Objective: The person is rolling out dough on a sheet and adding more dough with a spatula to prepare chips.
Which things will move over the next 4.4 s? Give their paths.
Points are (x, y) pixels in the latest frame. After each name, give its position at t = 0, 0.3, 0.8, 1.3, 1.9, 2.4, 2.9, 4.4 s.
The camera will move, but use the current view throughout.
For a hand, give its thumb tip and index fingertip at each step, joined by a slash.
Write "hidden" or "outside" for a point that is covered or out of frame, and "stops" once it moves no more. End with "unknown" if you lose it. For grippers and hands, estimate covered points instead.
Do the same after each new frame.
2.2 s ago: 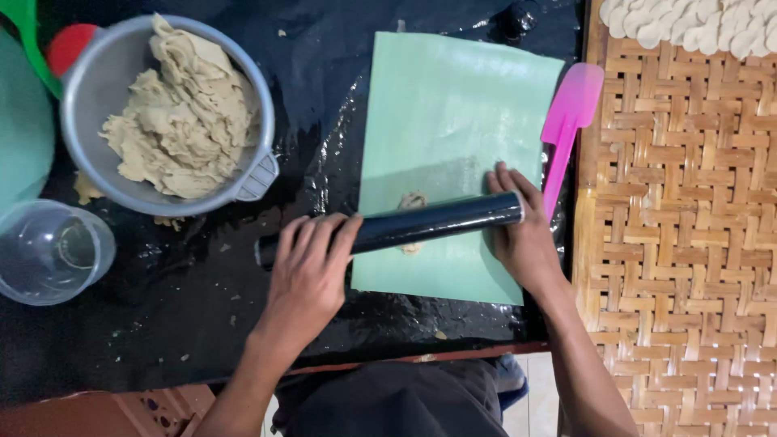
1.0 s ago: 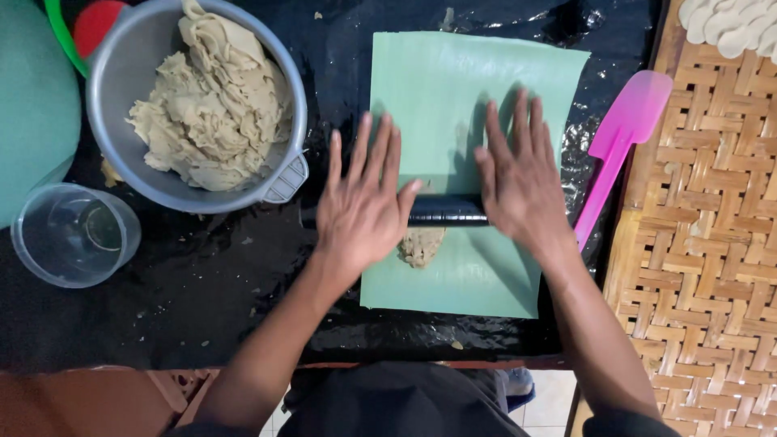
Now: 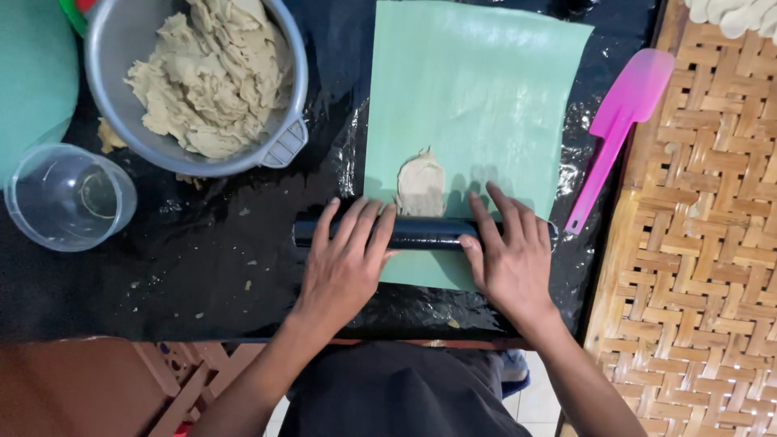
black rolling pin: (425, 234) (429, 217) (429, 240) (424, 242) (423, 271) (421, 250) (421, 272) (432, 196)
flattened dough piece: (420, 191) (423, 185) (424, 186) (418, 189) (423, 197) (420, 191) (419, 196) (426, 170)
left hand: (396, 255)/(389, 214) (420, 209)/(391, 152) (394, 258)/(392, 216) (407, 244)/(389, 199) (384, 287)/(391, 253) (403, 264)/(387, 208) (381, 289)/(387, 257) (415, 207)/(387, 141)
right hand: (464, 236)/(475, 194) (470, 184)/(479, 137) (464, 257)/(494, 216) (472, 258)/(481, 233) (465, 291)/(473, 256) (445, 264)/(474, 208) (463, 296)/(470, 255) (465, 207)/(505, 159)

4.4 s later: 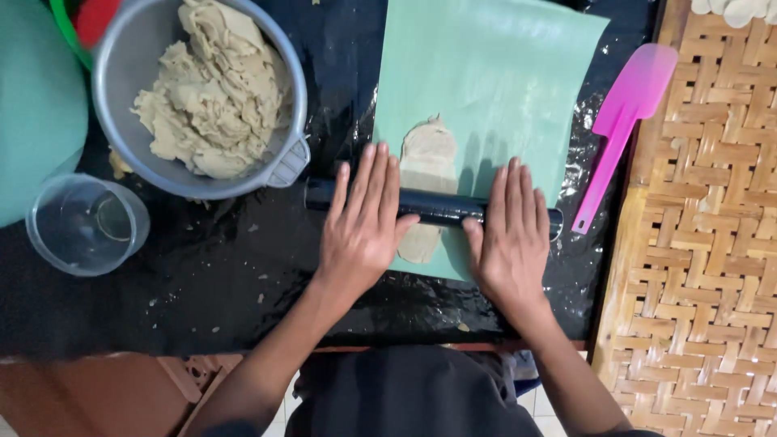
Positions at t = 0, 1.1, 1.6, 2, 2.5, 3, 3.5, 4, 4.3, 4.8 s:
black rolling pin: (433, 209) (438, 209) (435, 251) (439, 206) (452, 145) (444, 196) (450, 175) (447, 175) (450, 147) (435, 224)
flattened dough piece: (426, 185) (434, 173) (424, 190) (426, 184) (434, 176) (431, 227) (430, 231) (433, 221) (429, 211) (427, 202)
left hand: (417, 220)/(386, 157) (430, 188)/(396, 122) (391, 264)/(399, 227) (409, 219)/(394, 164) (443, 78)/(397, 7) (425, 213)/(411, 178) (409, 199)/(409, 145) (430, 179)/(407, 119) (433, 114)/(400, 47) (405, 252)/(390, 205)
right hand: (467, 217)/(505, 169) (480, 175)/(522, 125) (469, 274)/(494, 227) (471, 210)/(506, 164) (486, 67)/(521, 8) (471, 104)/(512, 46) (512, 161)/(518, 136) (503, 149)/(517, 102) (507, 99)/(536, 45) (482, 249)/(501, 209)

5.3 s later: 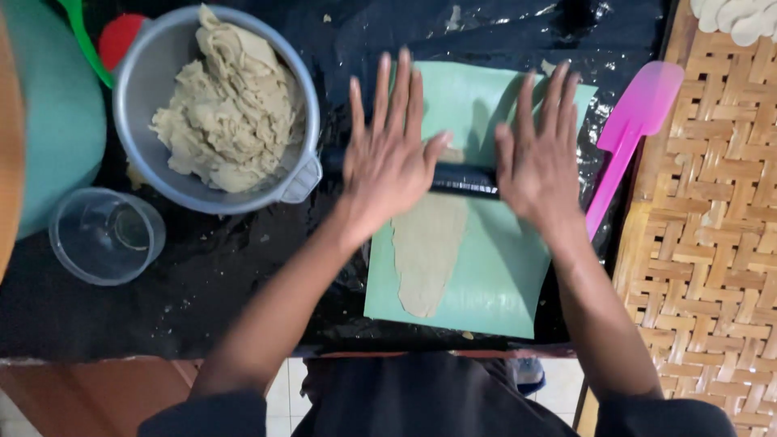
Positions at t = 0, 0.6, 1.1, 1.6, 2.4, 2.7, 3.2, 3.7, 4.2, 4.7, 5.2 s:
black rolling pin: (449, 177) (454, 182) (434, 257) (443, 174) (443, 185) (450, 143) (440, 184) (441, 200) (440, 210) (441, 208) (439, 219)
flattened dough piece: (430, 228) (433, 244) (424, 233) (426, 214) (426, 222) (430, 195) (430, 218) (422, 270) stops
left hand: (444, 132)/(411, 69) (422, 200)/(422, 155) (406, 282)/(405, 240) (438, 126)/(406, 57) (423, 171)/(402, 116) (440, 76)/(413, 10) (426, 170)/(400, 114) (414, 220)/(414, 181) (411, 233)/(407, 198) (411, 229)/(407, 192) (407, 236)/(411, 202)
right hand: (502, 125)/(534, 78) (517, 89)/(540, 56) (459, 267)/(467, 236) (470, 133)/(501, 80) (462, 181)/(484, 134) (474, 91)/(498, 40) (461, 172)/(500, 123) (487, 139)/(486, 107) (485, 166)/(492, 124) (442, 176)/(430, 148) (459, 205)/(460, 189)

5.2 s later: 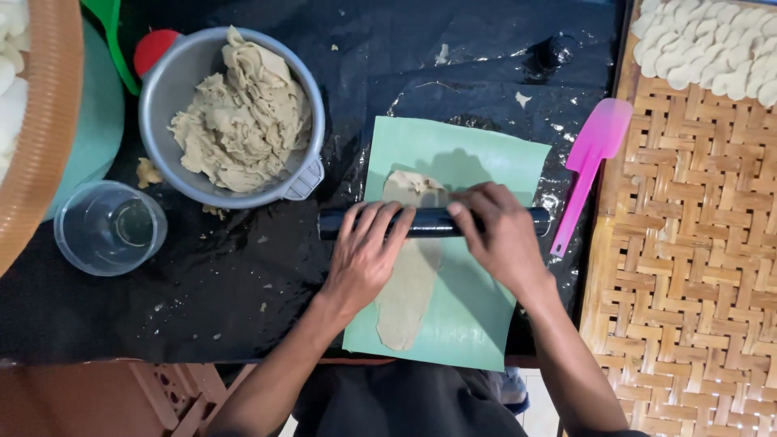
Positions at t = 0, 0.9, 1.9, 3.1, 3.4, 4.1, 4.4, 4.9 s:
black rolling pin: (433, 222) (444, 180) (463, 147) (443, 167) (438, 195) (456, 124) (456, 146) (403, 163)
flattened dough piece: (409, 260) (417, 239) (424, 242) (414, 222) (413, 232) stops
left hand: (404, 238)/(409, 206) (416, 200)/(409, 153) (421, 164)/(426, 123) (433, 163)/(399, 100) (400, 212)/(390, 181) (428, 43)/(395, 5) (439, 153)/(422, 114) (396, 181)/(367, 154)
right hand: (452, 210)/(453, 196) (461, 190)/(488, 144) (544, 33)/(533, 32) (462, 149)/(490, 101) (442, 205)/(484, 142) (483, 30)/outside (527, 23)/(516, 13) (544, 170)/(573, 143)

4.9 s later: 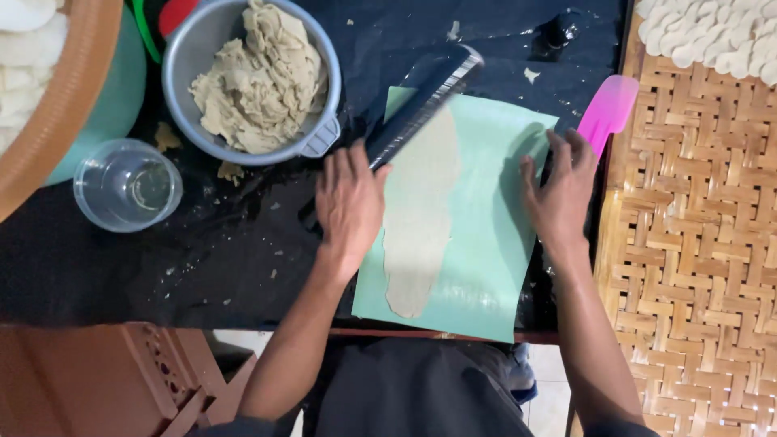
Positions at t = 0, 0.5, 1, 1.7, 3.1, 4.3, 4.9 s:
black rolling pin: (391, 136) (342, 162) (291, 160) stops
pink spatula: (597, 140) (596, 156) (571, 142) (200, 133) (210, 92) (183, 118) (164, 143)
gray-blue bowl of dough: (251, 78) (251, 78) (251, 78) (215, 62) (148, 62) (176, 84) (176, 84)
small dough lump: hidden hidden hidden hidden (225, 34) (222, 38) (183, 46)
left hand: (388, 169)/(360, 144) (358, 201)/(328, 169) (395, 214)/(382, 179) (202, 134)/(200, 129) (224, 89)/(211, 85) (185, 80)/(191, 110) (166, 100)/(185, 128)
right hand: (529, 159)/(554, 132) (579, 167)/(613, 153) (572, 149)/(568, 160) (287, 115)/(294, 109) (225, 95)/(240, 44) (249, 93)/(249, 53) (215, 86)/(183, 47)

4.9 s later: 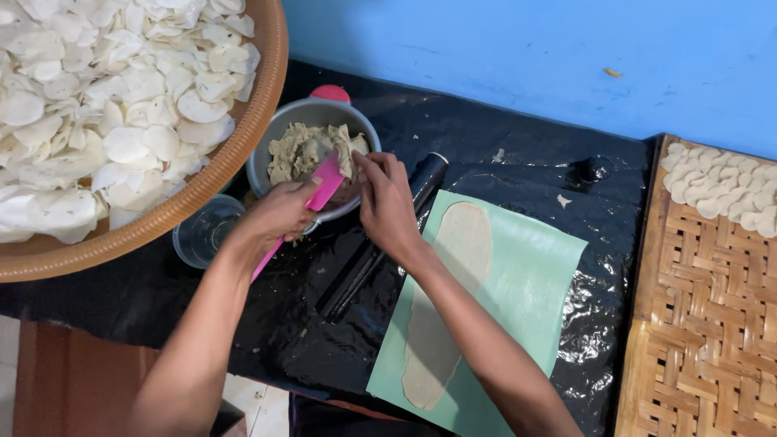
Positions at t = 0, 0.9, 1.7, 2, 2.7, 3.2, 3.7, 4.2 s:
black rolling pin: (379, 243) (379, 243) (379, 243) (379, 243) (379, 243) (379, 243) (375, 231) (458, 292)
green plastic sheet: (481, 318) (481, 318) (491, 262) (495, 257) (495, 257) (495, 257) (487, 229) (490, 233)
pink spatula: (306, 209) (425, 280) (427, 341) (436, 352) (444, 362) (345, 188) (345, 195) (345, 195)
small dough lump: (345, 151) (495, 229) (509, 288) (518, 281) (511, 278) (506, 258) stops
left hand: (320, 181)/(323, 202) (438, 261)/(425, 289) (435, 328)/(429, 326) (443, 355)/(438, 329) (441, 366)/(441, 336) (347, 217)/(351, 178) (385, 261)/(367, 230) (428, 303)/(448, 267)
right hand: (365, 180)/(356, 154) (538, 259)/(542, 234) (536, 197)/(550, 189) (535, 227)/(556, 201) (491, 326)/(500, 323) (492, 369)/(506, 340) (509, 345)/(504, 321) (558, 332)/(554, 329)

